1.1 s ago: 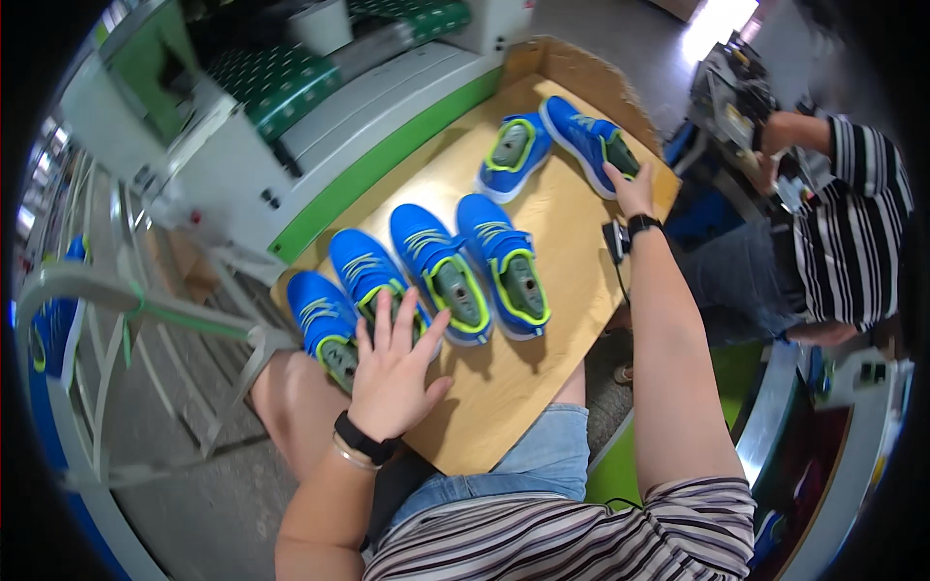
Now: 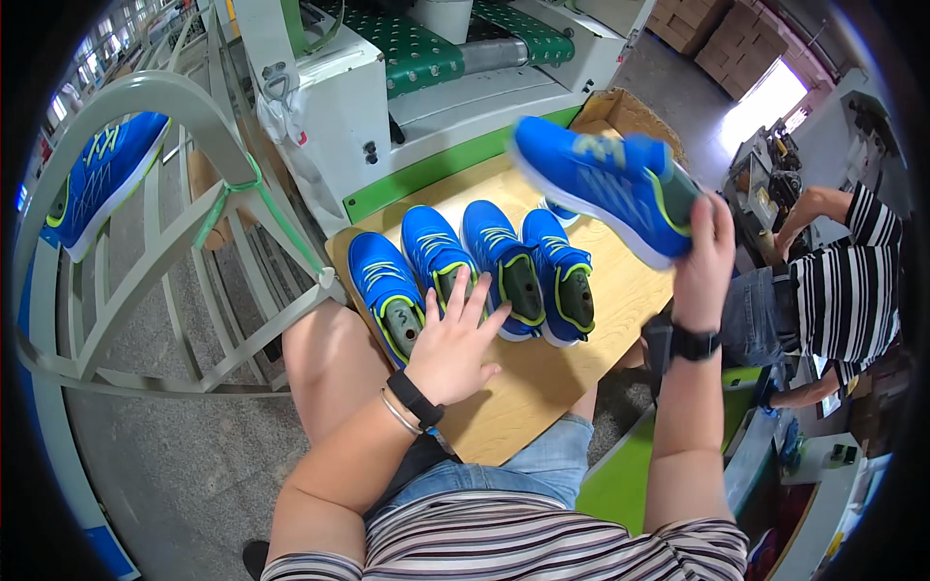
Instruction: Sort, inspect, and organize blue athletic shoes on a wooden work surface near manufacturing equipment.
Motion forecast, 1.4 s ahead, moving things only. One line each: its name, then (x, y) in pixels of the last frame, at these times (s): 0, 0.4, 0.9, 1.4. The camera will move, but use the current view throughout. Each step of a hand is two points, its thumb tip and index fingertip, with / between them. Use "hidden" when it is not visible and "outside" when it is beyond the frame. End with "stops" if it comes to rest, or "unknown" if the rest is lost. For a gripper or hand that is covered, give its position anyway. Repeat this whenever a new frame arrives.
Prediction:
blue athletic shoe with lime trim: (607, 189) (392, 200) stops
blue athletic shoe with lime trim: (564, 208) (564, 208) (573, 190) (585, 246)
right hand: (698, 200)/(685, 189) (448, 181)/(428, 158) (547, 167)/(580, 143) (606, 265)/(586, 226)

